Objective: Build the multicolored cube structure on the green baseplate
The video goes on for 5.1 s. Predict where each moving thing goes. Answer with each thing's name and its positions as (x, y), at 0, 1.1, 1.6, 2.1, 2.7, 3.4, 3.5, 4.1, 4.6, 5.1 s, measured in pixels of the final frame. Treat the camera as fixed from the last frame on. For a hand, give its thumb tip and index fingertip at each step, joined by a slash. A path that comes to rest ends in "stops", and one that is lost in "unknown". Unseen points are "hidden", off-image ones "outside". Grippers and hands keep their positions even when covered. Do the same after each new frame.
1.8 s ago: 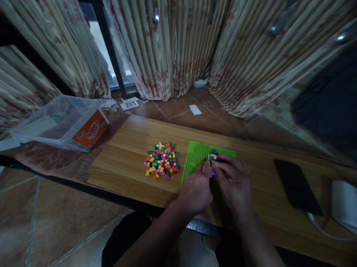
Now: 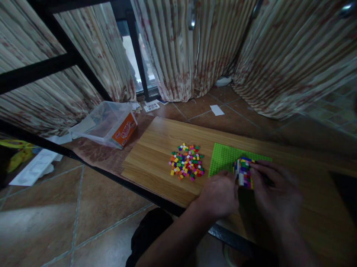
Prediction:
small green brick: hidden hidden (237, 166) (261, 168) (248, 167) (246, 167) (246, 166) hidden hidden hidden
left hand: (237, 186)/(237, 185) (194, 148)/(198, 150) (237, 168)/(238, 165) (234, 168)/(233, 165) (242, 182)/(240, 168) (244, 185)/(242, 168) (244, 185)/(242, 168) (234, 173)/(232, 163) (213, 150)/(210, 146) (189, 143)/(186, 140)
right hand: (254, 170)/(250, 167) (255, 169)/(249, 167) (248, 174)/(245, 167) (263, 170)/(260, 168) (252, 169)/(250, 168) (248, 168)/(248, 167) (249, 168)/(248, 167) (273, 165)/(269, 164) (256, 175)/(252, 172) (211, 178)/(203, 177)

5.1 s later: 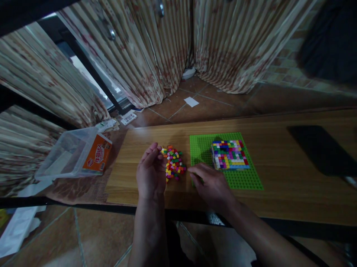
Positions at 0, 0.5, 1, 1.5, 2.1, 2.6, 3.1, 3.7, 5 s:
small white brick: hidden hidden hidden hidden (180, 164) (208, 153) (225, 152) (226, 150) hidden
left hand: (159, 149)/(155, 146) (155, 150)/(152, 146) (157, 150)/(154, 146) (155, 151)/(153, 147) (157, 151)/(153, 147) (164, 151)/(164, 147) (172, 150)/(172, 146) (173, 150)/(173, 146) (162, 150)/(160, 146)
right hand: (192, 173)/(185, 174) (189, 174)/(183, 177) (188, 171)/(183, 175) (182, 165)/(179, 165) (183, 163)/(181, 166) (211, 156)/(210, 156) (228, 152)/(227, 153) (227, 151)/(229, 150) (187, 180)/(182, 183)

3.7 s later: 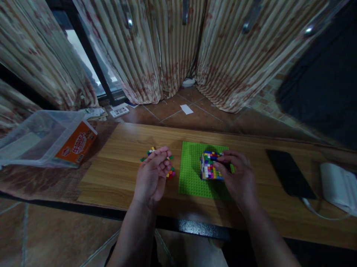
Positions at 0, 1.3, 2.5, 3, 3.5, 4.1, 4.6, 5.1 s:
small pink brick: hidden hidden (179, 176) (221, 162) (215, 161) hidden hidden hidden
left hand: (167, 154)/(167, 149) (156, 151)/(154, 147) (155, 152)/(153, 147) (159, 151)/(158, 147) (161, 151)/(159, 147) (159, 151)/(159, 147) (161, 152)/(160, 147) (157, 151)/(156, 147)
right hand: (217, 162)/(218, 161) (175, 186)/(170, 188) (184, 179)/(177, 175) (225, 165)/(222, 163) (218, 164)/(216, 162) (221, 159)/(220, 155) (219, 160)/(219, 155) (225, 162)/(222, 158)

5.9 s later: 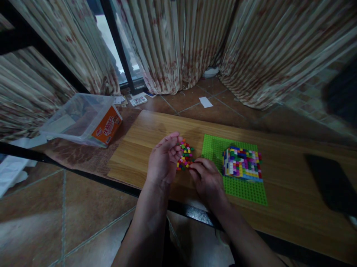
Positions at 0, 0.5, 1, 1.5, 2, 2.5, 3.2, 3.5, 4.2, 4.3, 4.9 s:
small red brick: (190, 168) (218, 162) (255, 160) (246, 159) hidden hidden hidden hidden hidden hidden hidden
small magenta brick: hidden hidden hidden hidden hidden hidden hidden hidden (190, 164) (191, 164) (256, 156)
right hand: (191, 169)/(188, 168) (221, 166)/(217, 162) (257, 162)/(253, 159) (248, 160)/(247, 161) (264, 157)/(262, 154) (251, 155)/(254, 151) (270, 157)/(262, 152) (212, 171)/(205, 167) (193, 165)/(192, 166) (194, 165)/(190, 166) (258, 162)/(253, 157)

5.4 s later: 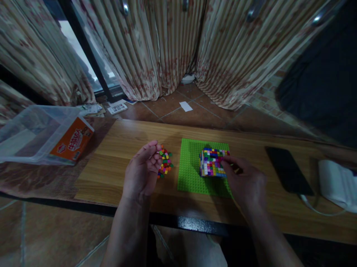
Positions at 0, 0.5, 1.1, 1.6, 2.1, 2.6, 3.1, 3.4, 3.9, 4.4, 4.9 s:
small dark brick: hidden hidden hidden hidden hidden hidden hidden hidden (170, 169) (200, 162) (226, 158)
left hand: (157, 148)/(156, 143) (157, 147)/(156, 143) (156, 148)/(155, 143) (156, 148)/(155, 143) (154, 147)/(152, 143) (148, 147)/(146, 143) (146, 147)/(145, 143) (145, 148)/(143, 143) (144, 148)/(142, 142) (149, 148)/(148, 143) (157, 147)/(157, 143)
right hand: (224, 161)/(222, 160) (226, 159)/(225, 159) (224, 156)/(227, 156) (224, 157)/(225, 156) (227, 160)/(223, 159) (175, 182)/(170, 183) (178, 178)/(172, 176) (176, 170)/(170, 165) (172, 169)/(169, 171) (205, 167)/(198, 162) (228, 161)/(225, 158)

